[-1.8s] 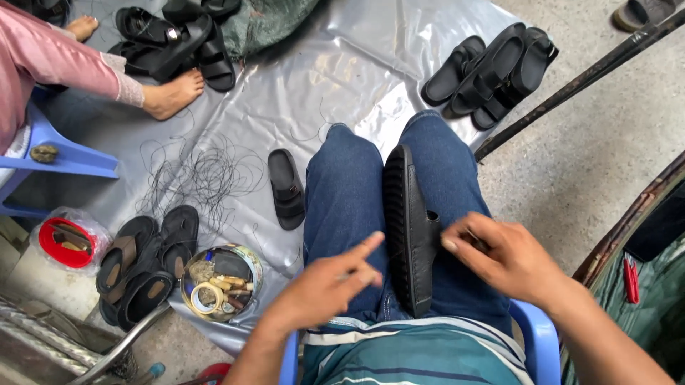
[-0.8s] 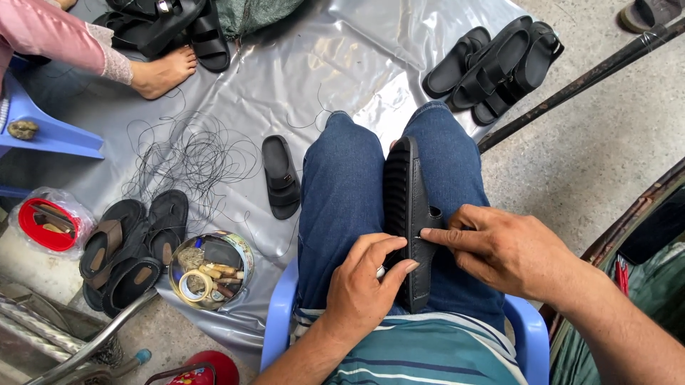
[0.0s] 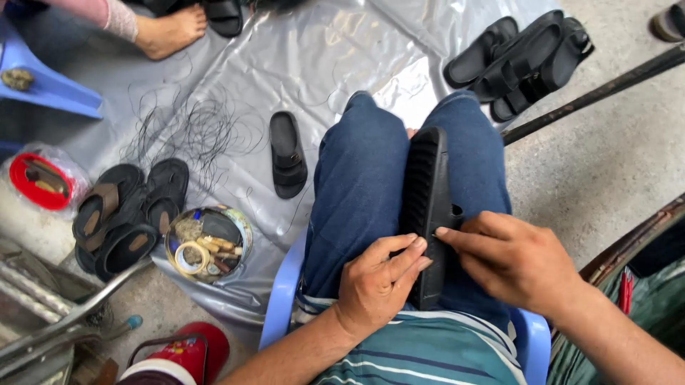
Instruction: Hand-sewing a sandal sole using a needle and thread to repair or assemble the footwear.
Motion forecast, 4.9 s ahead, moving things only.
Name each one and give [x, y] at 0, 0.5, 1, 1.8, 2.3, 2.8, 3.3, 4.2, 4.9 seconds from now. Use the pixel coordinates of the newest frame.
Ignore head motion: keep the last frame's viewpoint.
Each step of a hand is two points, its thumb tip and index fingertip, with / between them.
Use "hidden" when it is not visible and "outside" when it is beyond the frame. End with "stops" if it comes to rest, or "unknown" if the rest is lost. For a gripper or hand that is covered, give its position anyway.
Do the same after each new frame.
sewing awl needle: [441, 234] [431, 237] [440, 235] [476, 254] [497, 265] [471, 253] [531, 245] [481, 219] [455, 231]
thin black sewing thread: hidden [410, 240] [405, 258] [473, 225] [459, 241] [445, 237] hidden hidden hidden
left hand: [425, 261]/[424, 244] [420, 260]/[418, 242] [381, 273]/[386, 274] [417, 248]/[442, 216] [440, 244]/[445, 239] [444, 275]/[439, 272] [419, 267]/[426, 242] [390, 250]/[421, 221] [426, 253]/[417, 222]
right hand: [463, 248]/[440, 232] [444, 247]/[435, 238] [457, 257]/[443, 232] [531, 267]/[493, 223] [488, 284]/[474, 219] [463, 262]/[467, 241] [494, 260]/[500, 203] [475, 220]/[472, 214] [481, 252]/[448, 226]

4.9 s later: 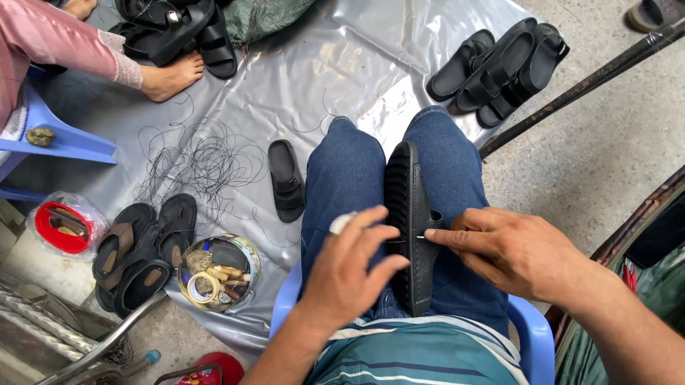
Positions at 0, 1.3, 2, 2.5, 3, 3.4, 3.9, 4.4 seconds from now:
sewing awl needle: [432, 236] [419, 237] [428, 236] [457, 246] [485, 257] [466, 252] [468, 238] [469, 224]
thin black sewing thread: hidden [400, 243] [412, 241] [430, 239] [447, 236] [435, 242] [449, 247] hidden
left hand: [405, 260]/[394, 231] [410, 263]/[405, 244] [406, 252]/[414, 245] [389, 245]/[418, 215] [426, 241]/[430, 232] [419, 244]/[420, 238] [418, 271]/[420, 266] [401, 278]/[413, 286]
right hand: [459, 255]/[425, 233] [434, 244]/[423, 236] [444, 256]/[427, 231] [472, 270]/[437, 227] [480, 277]/[459, 220] [446, 246]/[449, 272] [499, 254]/[491, 252] [454, 230]/[450, 223]

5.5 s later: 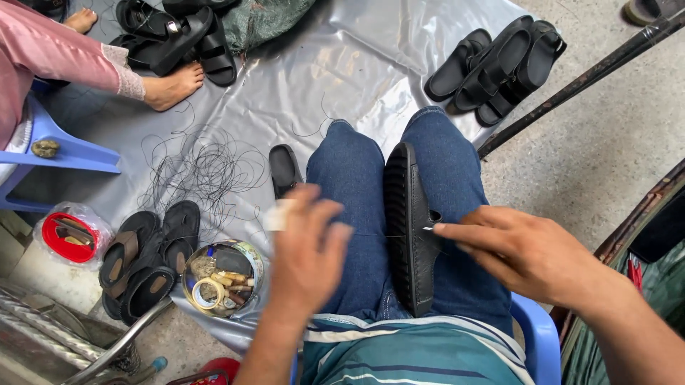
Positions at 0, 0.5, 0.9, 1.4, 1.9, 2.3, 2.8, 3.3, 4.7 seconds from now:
sewing awl needle: [439, 230] [430, 230] [430, 230] [425, 231] [420, 231] [418, 230] [446, 237] [477, 246] [470, 215]
thin black sewing thread: [375, 235] hidden hidden hidden [395, 248] [401, 226] [451, 224] [443, 236] hidden
left hand: [343, 226]/[339, 209] [414, 256]/[404, 234] [412, 257]/[405, 234] [414, 258]/[408, 238] [362, 269]/[367, 270] [395, 247]/[394, 221] [419, 254]/[423, 218] [425, 240]/[428, 242] [380, 261]/[395, 262]
right hand: [467, 251]/[432, 229] [461, 244]/[424, 224] [455, 248]/[423, 223] [445, 239]/[425, 229] [441, 250]/[427, 231] [442, 248]/[421, 228] [517, 251]/[472, 214] [451, 253]/[447, 252] [453, 242]/[450, 202]

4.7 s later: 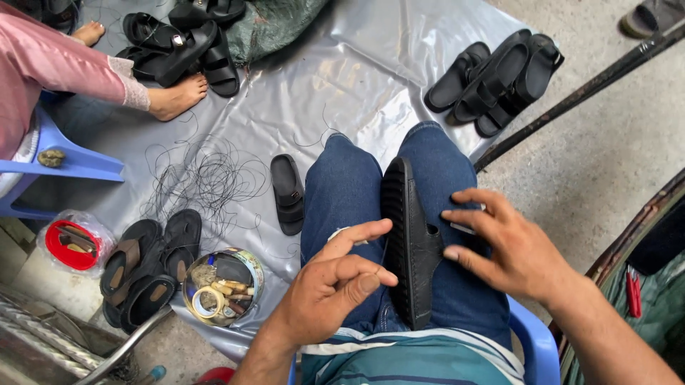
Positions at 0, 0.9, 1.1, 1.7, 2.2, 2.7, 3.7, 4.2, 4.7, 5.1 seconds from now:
sewing awl needle: [467, 230] [455, 229] [471, 239] [430, 238] [428, 237] [428, 240] [423, 241] [444, 244] [467, 247] [436, 263]
thin black sewing thread: hidden hidden hidden hidden hidden [411, 245] hidden hidden [436, 245] [395, 244]
left hand: [375, 278]/[391, 279] [387, 264]/[403, 244] [369, 260]/[379, 232] [415, 266]/[404, 241] [414, 263]/[401, 241] [416, 264]/[410, 248] [392, 252]/[404, 246] [389, 250]/[413, 218] [428, 255]/[428, 256] [411, 275]/[413, 271]
right hand: [450, 256]/[447, 216] [426, 219]/[427, 215] [448, 245]/[446, 241] [459, 250]/[423, 232] [459, 252]/[420, 232] [452, 252]/[423, 237] [436, 260]/[414, 235] [497, 263]/[457, 222] [451, 264]/[429, 224] [435, 255]/[430, 236]

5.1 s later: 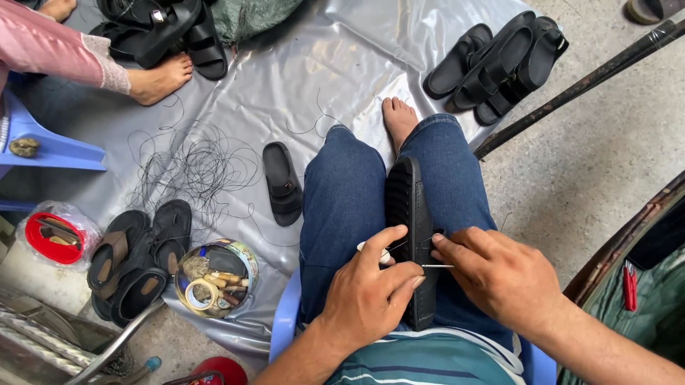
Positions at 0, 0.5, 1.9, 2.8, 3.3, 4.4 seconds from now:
sewing awl needle: [441, 266] [630, 148] [441, 235] [433, 235] [422, 243] hidden
thin black sewing thread: [398, 246] [400, 244] [377, 247] [394, 248] [404, 248] hidden
left hand: [416, 279]/[417, 275] [390, 279]/[403, 270] [339, 222]/[330, 204] [416, 258]/[410, 241] [416, 267]/[410, 251] [390, 254]/[417, 223]
right hand: [440, 258]/[435, 238] [604, 138]/[603, 122] [471, 249]/[434, 227] [457, 256]/[429, 230] [435, 251]/[426, 244] [514, 247]/[471, 214]

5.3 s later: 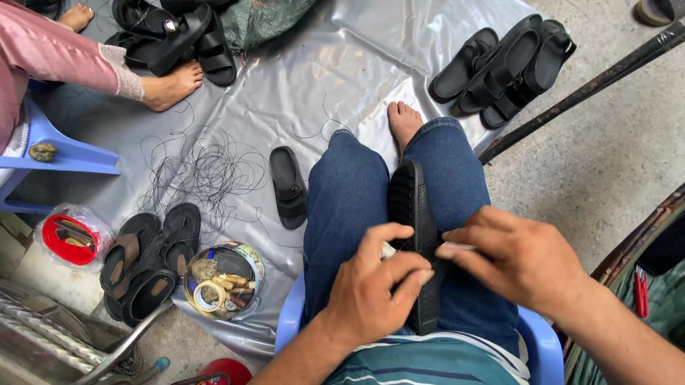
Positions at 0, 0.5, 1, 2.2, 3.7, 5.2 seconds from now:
sewing awl needle: [460, 247] [615, 155] [465, 230] [436, 234] [424, 245] [476, 240]
thin black sewing thread: [407, 245] [492, 204] hidden [376, 233] [408, 251] [442, 234]
left hand: [426, 273]/[423, 269] [409, 283]/[413, 279] [393, 267]/[403, 267] [337, 217]/[322, 239] [422, 273]/[416, 256] [422, 241]/[425, 235]
right hand: [446, 256]/[442, 240] [574, 165]/[565, 161] [449, 229]/[448, 225] [465, 249]/[428, 229] [440, 257]/[428, 242] [487, 256]/[453, 211]

